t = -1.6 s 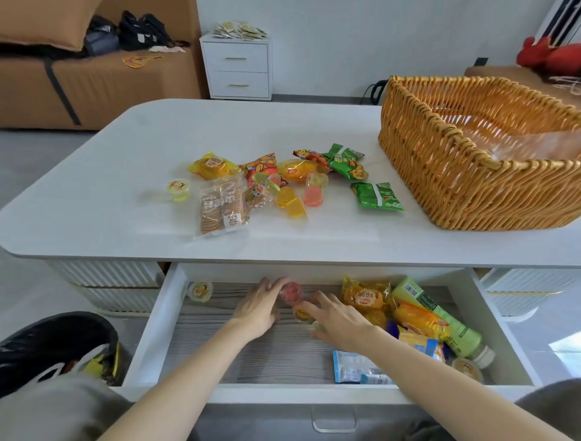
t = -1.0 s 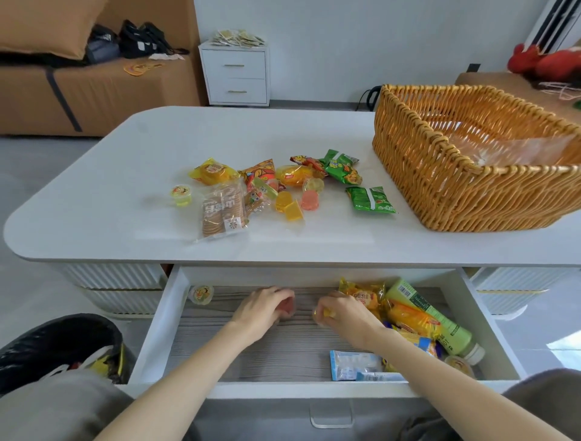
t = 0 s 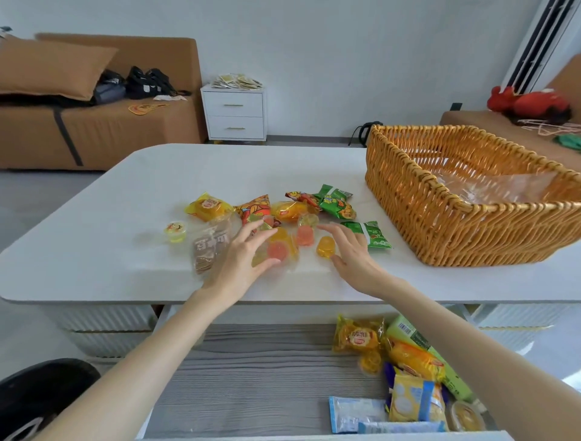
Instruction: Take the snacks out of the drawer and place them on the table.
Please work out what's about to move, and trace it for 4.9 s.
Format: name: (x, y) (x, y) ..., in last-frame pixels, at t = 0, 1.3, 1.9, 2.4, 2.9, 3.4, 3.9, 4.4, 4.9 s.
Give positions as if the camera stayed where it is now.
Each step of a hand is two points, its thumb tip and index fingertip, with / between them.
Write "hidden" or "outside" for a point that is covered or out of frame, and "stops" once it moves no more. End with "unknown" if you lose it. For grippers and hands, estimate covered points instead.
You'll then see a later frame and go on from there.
yellow wrapped bun: (358, 336) (358, 336) (373, 339) (308, 354) (343, 386) (333, 393) (288, 369) (253, 348) (232, 278)
blue and white snack packet: (356, 413) (356, 413) (356, 413) (356, 413) (347, 425) (336, 423) (303, 401) (278, 378) (286, 276)
yellow packet with blue edge: (414, 398) (414, 398) (410, 398) (377, 381) (378, 395) (380, 397) (355, 387) (338, 380) (323, 325)
left hand: (278, 260)/(276, 227) (309, 313)/(314, 295) (367, 367)/(367, 318) (312, 377)/(305, 340) (351, 424)/(340, 388) (332, 421)/(330, 394) (273, 388)/(285, 364) (245, 374)/(250, 354) (256, 301)/(239, 291)
right hand: (340, 256)/(317, 229) (363, 323)/(357, 323) (403, 396)/(398, 373) (383, 372)/(381, 358) (381, 400)/(377, 375) (381, 408)/(384, 386) (360, 394)/(365, 375) (349, 393)/(338, 365) (338, 336)/(341, 333)

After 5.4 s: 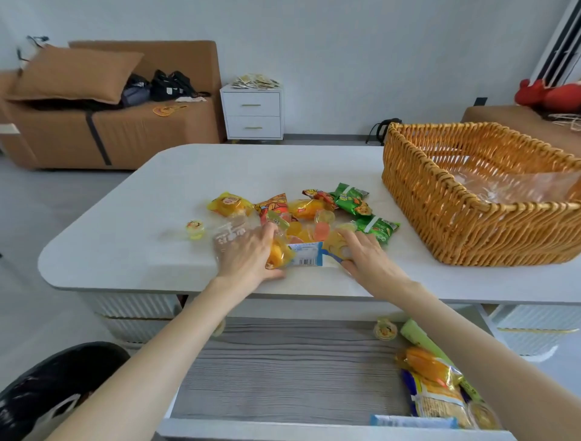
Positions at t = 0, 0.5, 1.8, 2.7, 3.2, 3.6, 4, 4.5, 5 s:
yellow wrapped bun: (275, 254) (283, 238) (266, 238) stops
blue and white snack packet: (304, 255) (302, 231) (295, 227) stops
yellow packet with blue edge: (338, 246) (337, 231) (344, 250) stops
pale yellow jelly cup: (218, 327) hidden (201, 325) (314, 338) (366, 357) hidden hidden hidden hidden
small yellow jelly cup: (385, 329) (385, 329) (385, 329) (375, 339) hidden hidden hidden hidden hidden
orange wrapped bun: (429, 366) (429, 366) (429, 366) (429, 366) (427, 361) (425, 361) (430, 353) (404, 263) (370, 234)
blue and white coconut snack packet: (413, 421) (413, 421) (413, 421) (413, 421) (413, 421) (411, 417) (391, 400) (330, 271) (321, 251)
left hand: (290, 267)/(275, 223) (304, 240)/(279, 201) (236, 339)/(225, 305) (325, 342)/(326, 335) (378, 364)/(377, 373) (416, 418)/(405, 391) (391, 393)/(377, 395) (324, 268)/(304, 282) (300, 266)/(296, 247)
right hand: (345, 258)/(338, 230) (344, 241)/(351, 199) (309, 329)/(300, 319) (381, 357)/(373, 348) (422, 369)/(435, 346) (429, 350)/(438, 344) (429, 347)/(436, 342) (400, 254)/(402, 251) (377, 248)/(371, 217)

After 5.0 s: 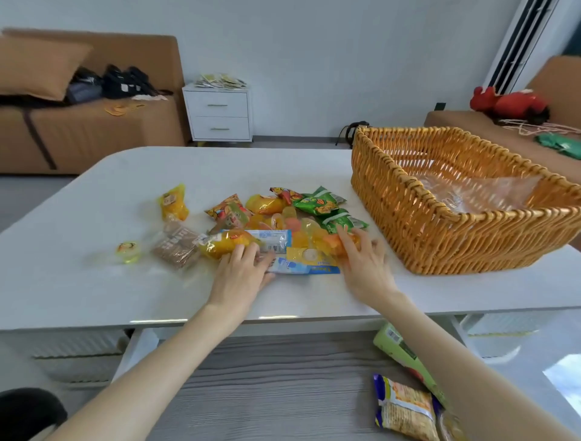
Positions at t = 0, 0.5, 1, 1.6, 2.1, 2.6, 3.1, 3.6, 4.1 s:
orange wrapped bun: (340, 244) (335, 238) (334, 227) stops
blue and white coconut snack packet: (289, 266) (292, 253) (283, 250) stops
noodle snack bag with dark blue ends: (406, 407) (406, 407) (406, 407) (409, 408) (378, 384) (363, 390) (292, 356) (284, 282) (303, 242)
light green bottle with white cap: (409, 357) (409, 357) (409, 357) (412, 353) (415, 358) (421, 365) (396, 346) (368, 248) (354, 220)
clear round cup with amber filling: (450, 427) (450, 427) (450, 427) (450, 427) (446, 424) (414, 398) (394, 393) (340, 262) (325, 233)
left hand: (265, 284)/(261, 262) (277, 265)/(268, 222) (339, 316)/(348, 289) (409, 431)/(408, 376) (374, 386)/(377, 360) (354, 404)/(362, 365) (300, 399)/(293, 333) (290, 284)/(283, 248) (308, 242)/(298, 209)
right hand: (348, 259)/(341, 227) (352, 255)/(342, 220) (412, 313)/(401, 309) (452, 418)/(430, 398) (442, 420)/(446, 406) (414, 394)/(426, 391) (396, 386)/(413, 380) (345, 257)/(352, 263) (334, 218)/(338, 220)

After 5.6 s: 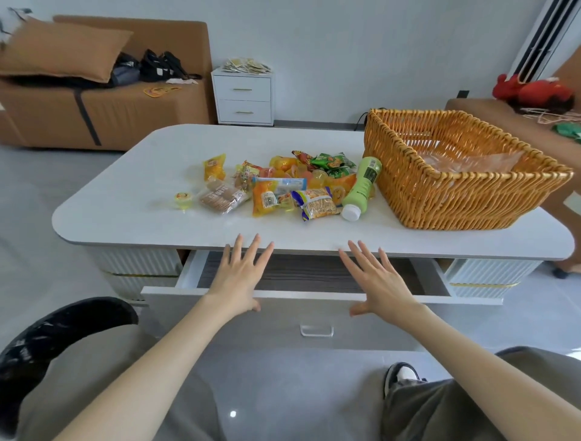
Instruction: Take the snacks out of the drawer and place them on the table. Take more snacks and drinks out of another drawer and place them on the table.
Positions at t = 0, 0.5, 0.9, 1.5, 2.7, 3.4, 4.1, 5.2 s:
white drawer with grey wood-grain bottom: (318, 296) (315, 282) (314, 281) (301, 309) (301, 309) (301, 309) hidden hidden
left hand: (262, 304)/(270, 237) (250, 297)/(257, 262) (244, 276)/(259, 254) (259, 180)/(261, 167) outside outside outside outside
right hand: (346, 311)/(342, 244) (364, 304)/(350, 256) (361, 278)/(343, 250) (308, 202)/(303, 193) outside outside outside (217, 7)/(227, 13)

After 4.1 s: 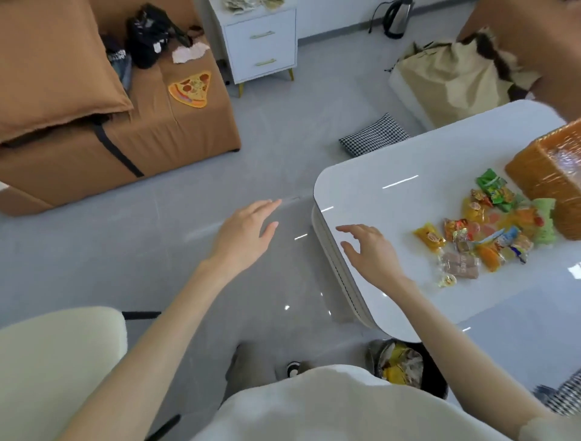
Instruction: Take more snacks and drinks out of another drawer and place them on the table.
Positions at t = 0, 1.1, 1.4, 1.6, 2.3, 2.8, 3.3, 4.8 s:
second white drawer with handle: hidden hidden hidden hidden (428, 114) (418, 154) (412, 134) (399, 150)
left hand: (274, 220)/(278, 197) (401, 9)/(417, 11) (433, 11)/(447, 17) (453, 11)/(463, 21) (441, 86)/(448, 94) (433, 114)/(442, 118) (433, 111)/(444, 123) (443, 119)/(447, 122)
right hand: (345, 239)/(339, 228) (394, 63)/(401, 65) (419, 54)/(426, 59) (430, 47)/(436, 54) (420, 108)/(425, 116) (411, 140)/(419, 149) (418, 117)/(420, 121) (425, 125)/(431, 128)

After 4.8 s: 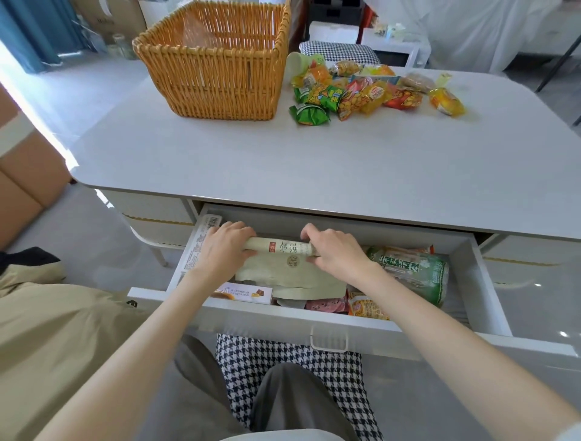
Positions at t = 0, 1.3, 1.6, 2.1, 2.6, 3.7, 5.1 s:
large green and cream snack bag: (283, 266) (420, 127) (412, 123) (413, 129) stops
large tea bottle with green label: (407, 273) (407, 273) (407, 273) (407, 273) (391, 273) (299, 138) (239, 95)
left hand: (257, 244)/(255, 233) (370, 147)/(379, 114) (361, 135)/(365, 102) (320, 190)/(328, 170) (306, 258)/(314, 243) (260, 121)/(271, 93) (227, 119)/(211, 71)
right hand: (305, 255)/(305, 237) (423, 164)/(419, 127) (388, 138)/(403, 136) (378, 211)/(375, 208) (380, 293)/(377, 242) (275, 156)/(325, 106) (254, 126)/(263, 82)

